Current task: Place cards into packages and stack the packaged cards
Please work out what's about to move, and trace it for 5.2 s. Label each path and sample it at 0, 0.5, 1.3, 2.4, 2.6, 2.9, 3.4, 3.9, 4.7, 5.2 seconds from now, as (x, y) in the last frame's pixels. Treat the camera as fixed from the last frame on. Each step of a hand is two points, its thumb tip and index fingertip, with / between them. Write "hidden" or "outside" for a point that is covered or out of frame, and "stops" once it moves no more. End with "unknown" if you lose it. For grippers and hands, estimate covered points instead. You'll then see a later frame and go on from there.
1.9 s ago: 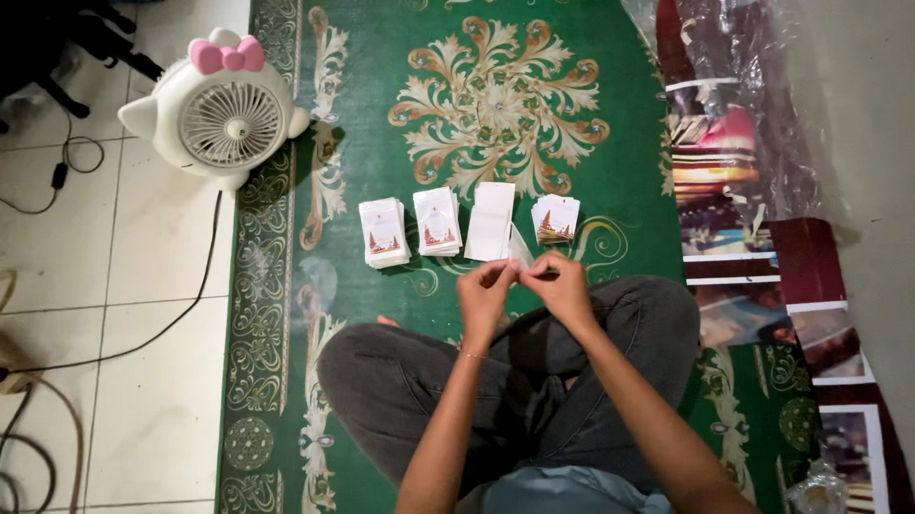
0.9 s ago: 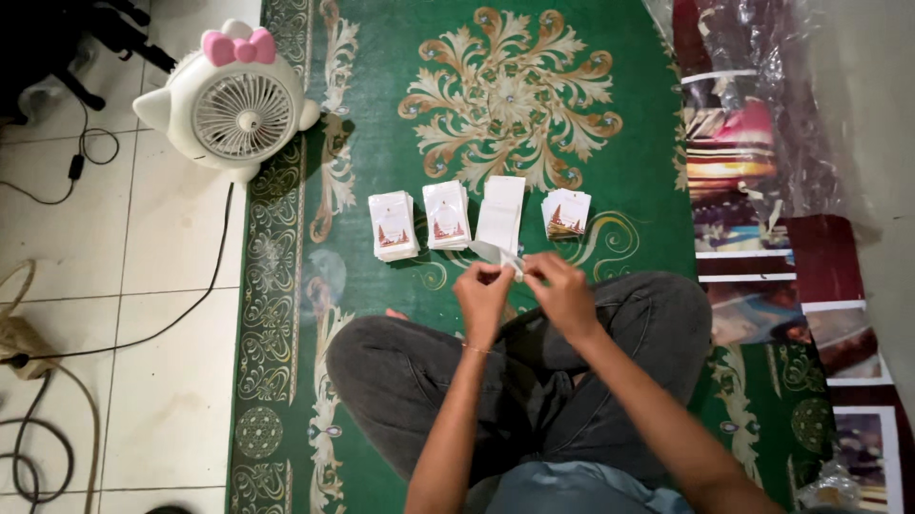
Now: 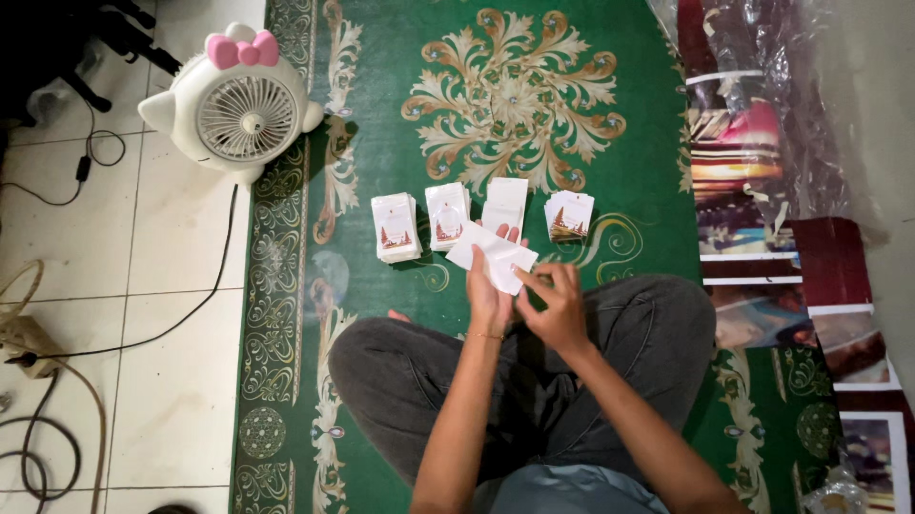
clear plastic sleeve with white backing: (490, 257) (494, 264) (492, 261) (500, 259) (508, 267) (512, 271) (515, 275) (513, 273) (511, 270) (507, 268)
white card with red tree print: hidden hidden hidden hidden hidden hidden hidden (569, 213) (588, 208) (603, 196)
left hand: (476, 245)/(483, 226) (490, 245)/(500, 233) (482, 243)/(496, 229) (469, 252)/(433, 230) (518, 309)/(515, 225) (512, 301)/(523, 246) (516, 298)/(523, 255) (518, 302)/(520, 251) (521, 295)/(516, 247) (519, 297)/(510, 245)
right hand: (522, 287)/(512, 271) (513, 286)/(521, 278) (510, 282)/(513, 273) (527, 273)/(527, 254) (536, 274)/(526, 258) (537, 275)/(522, 262) (534, 278)/(520, 266) (569, 220)/(591, 197) (592, 207)/(602, 201) (606, 204)/(615, 203)

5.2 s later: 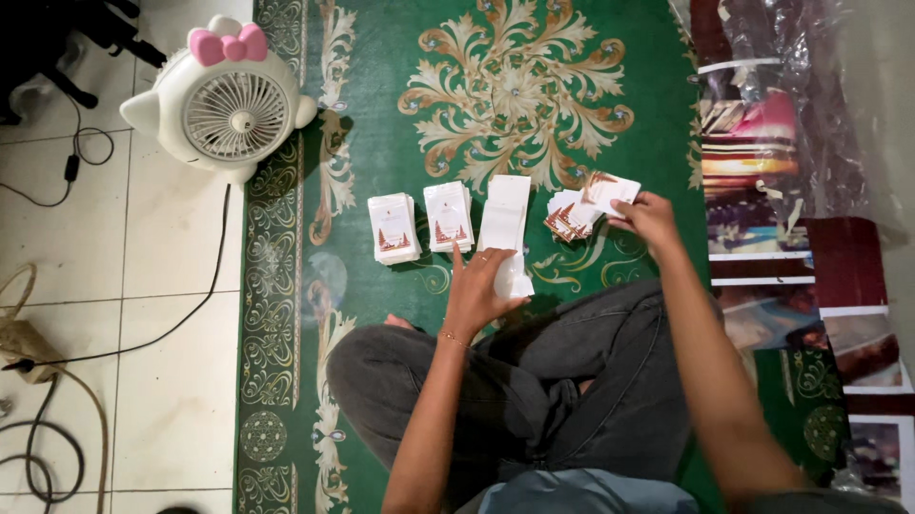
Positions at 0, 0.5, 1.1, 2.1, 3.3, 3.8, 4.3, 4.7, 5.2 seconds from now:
white card with red tree print: (610, 194) (563, 267) (559, 275) (564, 281) (555, 284) (541, 277) (529, 283) (520, 278) (527, 285)
left hand: (523, 305)/(514, 251) (530, 299)/(523, 247) (530, 307)/(524, 247) (537, 310)/(532, 253) (537, 315)/(541, 257) (539, 310)/(537, 251) (556, 327)/(518, 243) (513, 287)/(493, 275) (523, 295)/(499, 279)
right hand: (614, 203)/(623, 201) (572, 273)/(576, 243) (568, 280)/(565, 253) (571, 285)/(565, 262) (567, 282)/(559, 264) (570, 271)/(570, 269) (550, 281)/(554, 279) (545, 284)/(549, 282) (543, 292)/(552, 288)

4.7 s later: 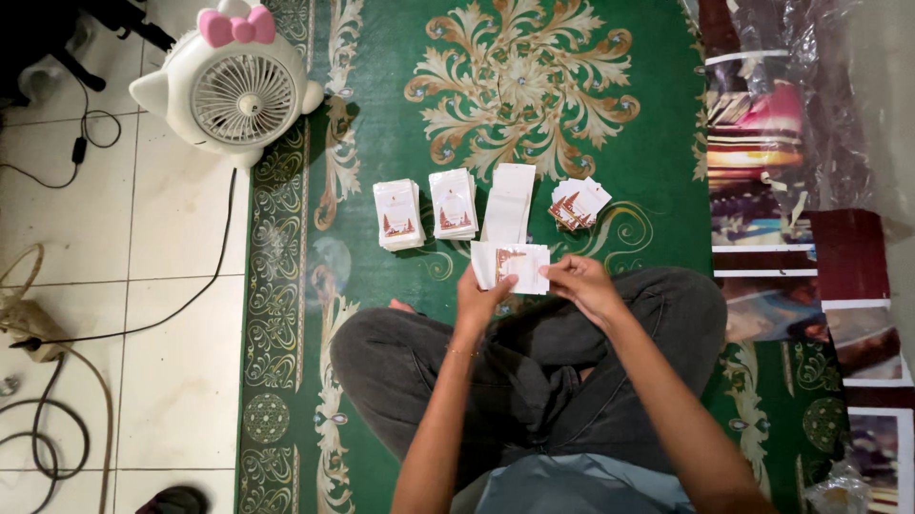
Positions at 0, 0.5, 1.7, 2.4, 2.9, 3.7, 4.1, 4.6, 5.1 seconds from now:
clear plastic sleeve with white backing: (509, 267) (514, 271) (521, 286) (524, 279) (526, 279) (523, 277) (495, 263) (463, 238) (462, 223)
white card with red tree print: (522, 267) (529, 273) (523, 286) (524, 279) (526, 279) (523, 277) (495, 266) (463, 239) (462, 225)
stack of packaged cards: (453, 204) (453, 204) (453, 204) (451, 197) (452, 164) (447, 143) stops
stack of packaged cards: (399, 214) (399, 214) (399, 214) (399, 214) (399, 214) (399, 214) (399, 214) (403, 225) (408, 195)
left hand: (515, 275)/(495, 263) (525, 281)/(502, 266) (509, 294)/(498, 281) (453, 219)/(456, 230) (450, 184)/(448, 198) (514, 242)/(509, 236) (479, 262)/(473, 258) (389, 232)/(407, 232) (388, 220)/(404, 223)
right hand: (547, 273)/(552, 271) (545, 280)/(554, 276) (542, 285)/(546, 277) (540, 279)/(543, 272) (540, 280)/(542, 273) (535, 270)/(535, 261) (514, 260)/(519, 242) (477, 240)/(479, 233) (477, 224)/(482, 213)

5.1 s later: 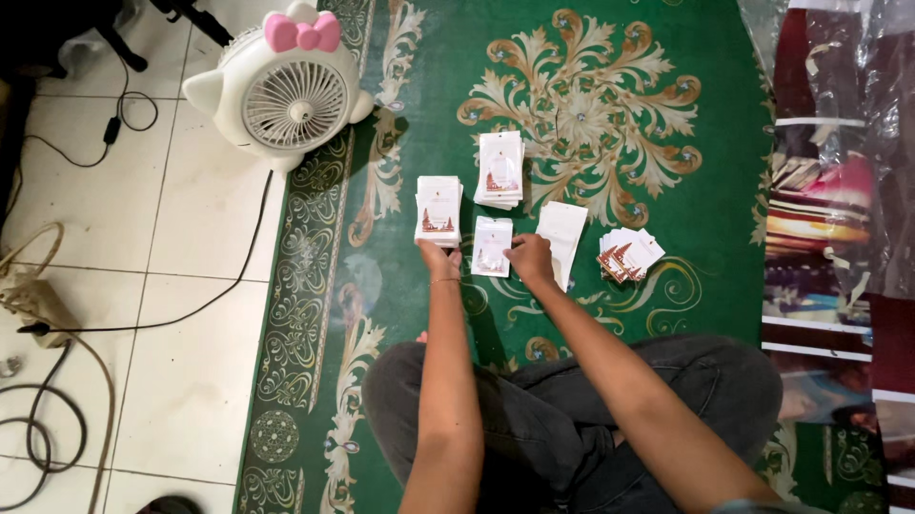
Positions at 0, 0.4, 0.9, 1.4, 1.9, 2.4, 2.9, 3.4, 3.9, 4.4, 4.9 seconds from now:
clear plastic sleeve with white backing: hidden (553, 232) (541, 232) (535, 250) (555, 276) (544, 322) (562, 314) (538, 302) (549, 285) (557, 301) (548, 312)
left hand: (413, 232)/(428, 236) (485, 250)/(466, 239) (510, 256)/(508, 262) (527, 243)/(517, 245) (527, 254)/(510, 251) (543, 305)/(531, 291) (538, 343)/(529, 334) (546, 320)/(547, 322) (545, 300)/(535, 306) (555, 343)/(566, 276) (564, 343)/(558, 293)
right hand: (507, 249)/(513, 238) (534, 258)/(542, 239) (546, 258)/(545, 258) (558, 288)/(551, 280) (569, 311)/(565, 307) (573, 335)/(583, 320) (550, 336)/(556, 329) (543, 325)/(552, 321) (559, 296)/(559, 300) (559, 315)/(552, 308) (561, 322)/(557, 320)

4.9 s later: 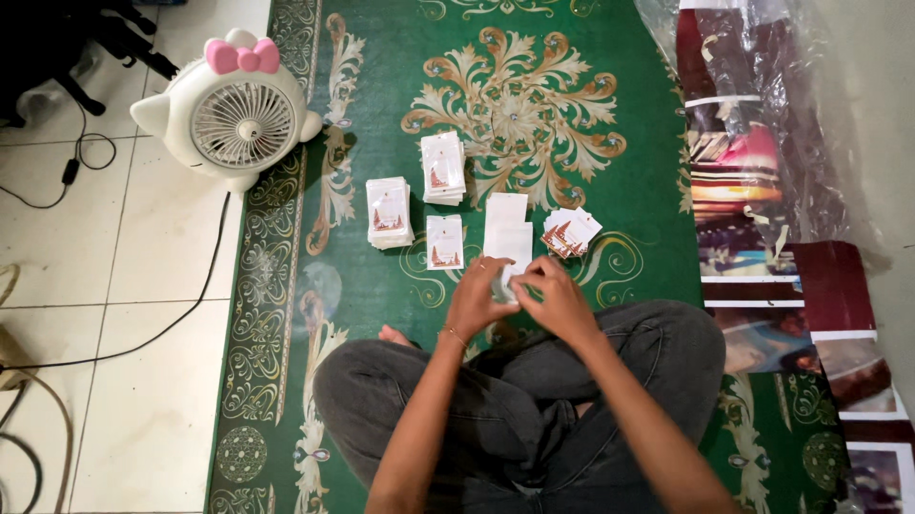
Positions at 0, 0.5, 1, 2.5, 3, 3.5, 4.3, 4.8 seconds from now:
clear plastic sleeve with white backing: (508, 283) (508, 301) (530, 243) (479, 243) (475, 241) (472, 239) (482, 243) (493, 244)
white card with red tree print: hidden hidden hidden (565, 228) (571, 230) (576, 232) (528, 244) (530, 251)
left hand: (526, 311)/(515, 265) (525, 324)/(530, 296) (449, 253)/(471, 226) (492, 263)/(498, 244) (473, 255)/(493, 240) (465, 253)/(489, 238) (489, 262)/(501, 250) (504, 267)/(505, 251)
right hand: (520, 289)/(516, 288) (530, 311)/(511, 309) (539, 264)/(537, 240) (535, 268)/(495, 254) (583, 229)/(596, 221) (594, 227)/(603, 225) (527, 267)/(560, 220) (527, 272)/(527, 249)

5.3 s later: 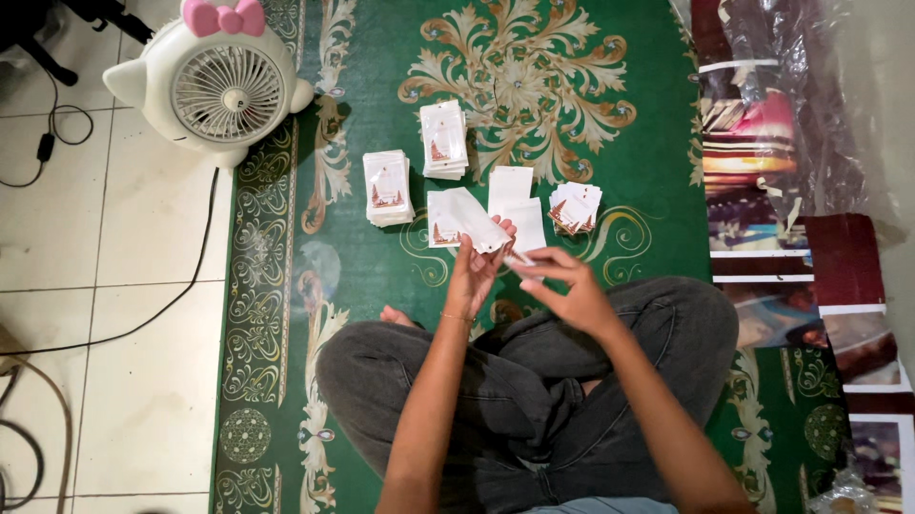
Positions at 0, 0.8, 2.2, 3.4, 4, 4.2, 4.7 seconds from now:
clear plastic sleeve with white backing: (478, 220) (479, 223) (496, 235) (505, 241) (511, 243) stops
left hand: (465, 235)/(496, 221) (473, 242)/(505, 222) (502, 268)/(514, 230) (502, 242)/(482, 213) (512, 246)/(491, 220) stops
right hand: (523, 287)/(517, 271) (514, 275)/(504, 261) (522, 260)/(525, 262) (541, 272)/(544, 264) (548, 268)/(552, 266) stops

